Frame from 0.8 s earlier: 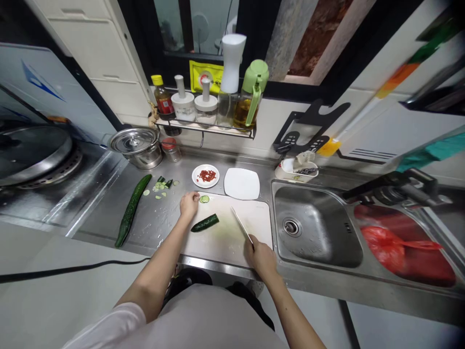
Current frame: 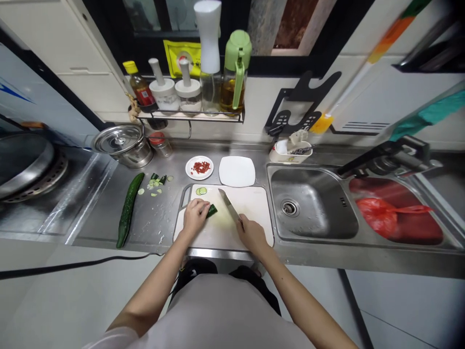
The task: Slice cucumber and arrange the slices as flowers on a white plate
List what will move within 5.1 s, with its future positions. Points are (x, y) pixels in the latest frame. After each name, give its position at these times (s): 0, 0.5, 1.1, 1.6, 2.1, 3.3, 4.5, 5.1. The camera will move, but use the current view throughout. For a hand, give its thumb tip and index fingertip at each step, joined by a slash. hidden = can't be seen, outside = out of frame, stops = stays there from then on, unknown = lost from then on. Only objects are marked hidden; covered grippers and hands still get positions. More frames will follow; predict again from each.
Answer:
kitchen knife: (231, 209) (220, 209) (219, 210) (219, 211) (220, 214) (219, 213) (241, 214) (243, 214)
short cucumber piece: (209, 212) (212, 209) (213, 209) (213, 209) (214, 209) (214, 209) (199, 221) (199, 221)
left hand: (208, 205)/(209, 204) (212, 209)/(215, 208) (211, 210)/(215, 208) (212, 210)/(215, 209) (212, 210)/(215, 209) (212, 210)/(214, 208) (221, 204)/(222, 202) (206, 191)/(209, 189)
right hand: (239, 221)/(239, 221) (229, 221)/(229, 221) (229, 223)/(228, 223) (229, 224)/(228, 223) (230, 225)/(228, 226) (228, 224)/(225, 224) (250, 228)/(249, 228) (250, 228)/(249, 228)

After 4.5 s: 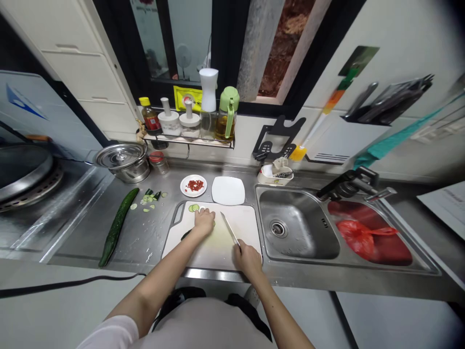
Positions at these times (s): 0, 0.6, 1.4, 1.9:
short cucumber piece: (187, 235) (187, 235) (187, 235) (197, 226)
thin cucumber slice: (203, 210) (197, 207) (193, 206) (191, 208)
left hand: (211, 221)/(213, 219) (198, 208)/(201, 206) (192, 204)/(194, 204) (190, 222)/(193, 220)

